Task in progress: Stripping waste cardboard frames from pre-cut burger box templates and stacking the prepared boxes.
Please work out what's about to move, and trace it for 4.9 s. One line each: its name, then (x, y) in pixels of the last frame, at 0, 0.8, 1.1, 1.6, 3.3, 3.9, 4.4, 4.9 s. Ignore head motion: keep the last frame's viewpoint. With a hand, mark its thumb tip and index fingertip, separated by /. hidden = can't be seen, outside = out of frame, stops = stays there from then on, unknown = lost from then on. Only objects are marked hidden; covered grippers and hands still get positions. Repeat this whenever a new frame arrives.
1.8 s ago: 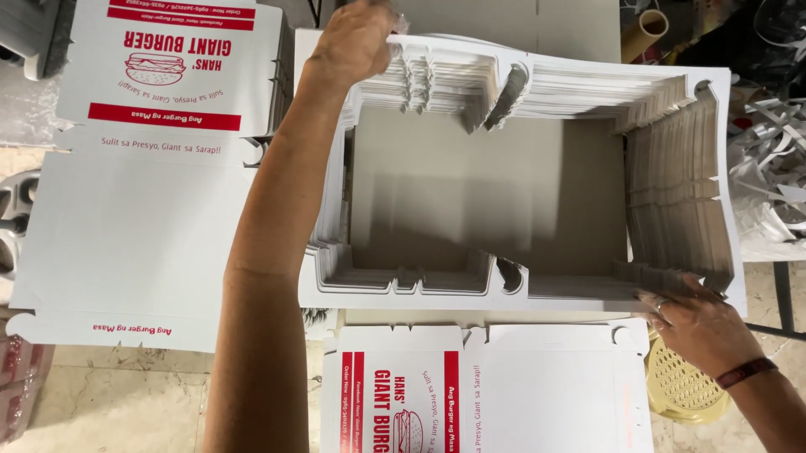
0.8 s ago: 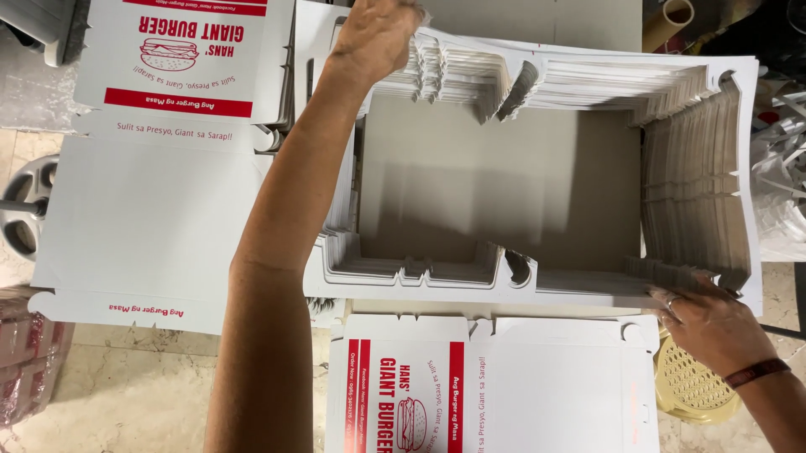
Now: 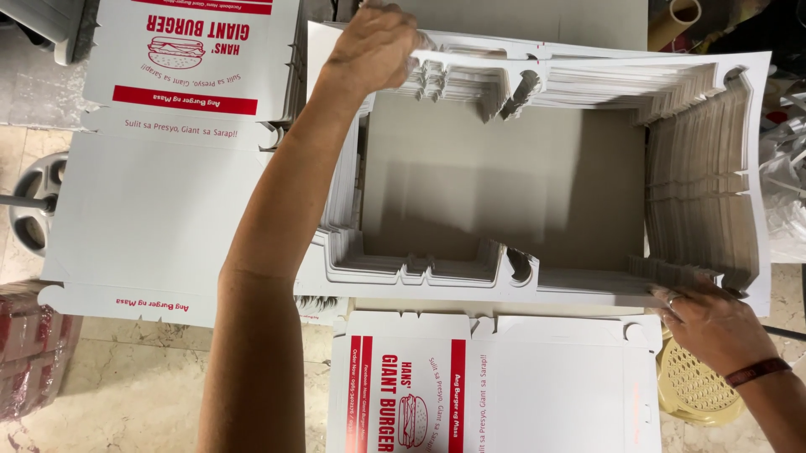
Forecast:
stack of white cardboard waste frames: (534, 169) (529, 169) (516, 186) (498, 176) (519, 231) stops
printed burger box template: (496, 388) (496, 388) (496, 388) (496, 388) (139, 415) (179, 150) (206, 144) (181, 177)
left hand: (406, 57)/(423, 45) (394, 42)/(405, 30) (405, 38)/(393, 30) (320, 137)/(325, 131) outside outside unknown
right hand: (665, 315)/(657, 289) (664, 312)/(654, 290) (649, 308)/(652, 286) (653, 321)/(663, 279) outside (180, 276)/(201, 260) (199, 272)/(205, 275) outside/(452, 443)

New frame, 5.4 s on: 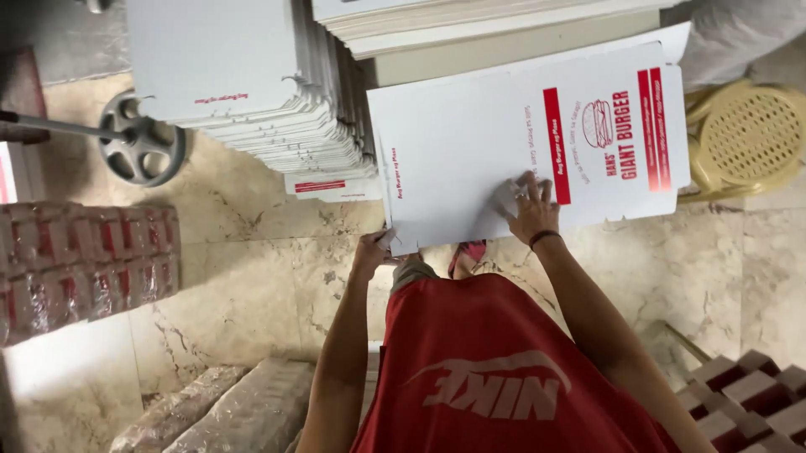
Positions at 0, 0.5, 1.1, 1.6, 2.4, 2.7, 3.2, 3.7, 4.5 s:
white cardboard waste strip: (504, 68) (504, 68) (504, 68) (504, 68) (503, 84) (502, 82) (490, 73) (503, 79) (541, 44)
left hand: (401, 229)/(398, 232) (397, 244)/(387, 229) (401, 241)/(396, 229) (360, 165)/(339, 138) (373, 96)/(372, 93) (372, 95)/(370, 98) (379, 76)/(382, 66) (433, 57)/(439, 41) (421, 8)/outside
right hand: (498, 211)/(513, 193) (420, 235)/(429, 195) (413, 235)/(418, 183) (426, 174)/(434, 165) (390, 133)/(395, 130) (392, 137)/(396, 132) (394, 137)/(401, 137) (434, 155)/(437, 153) (541, 127)/(554, 120)

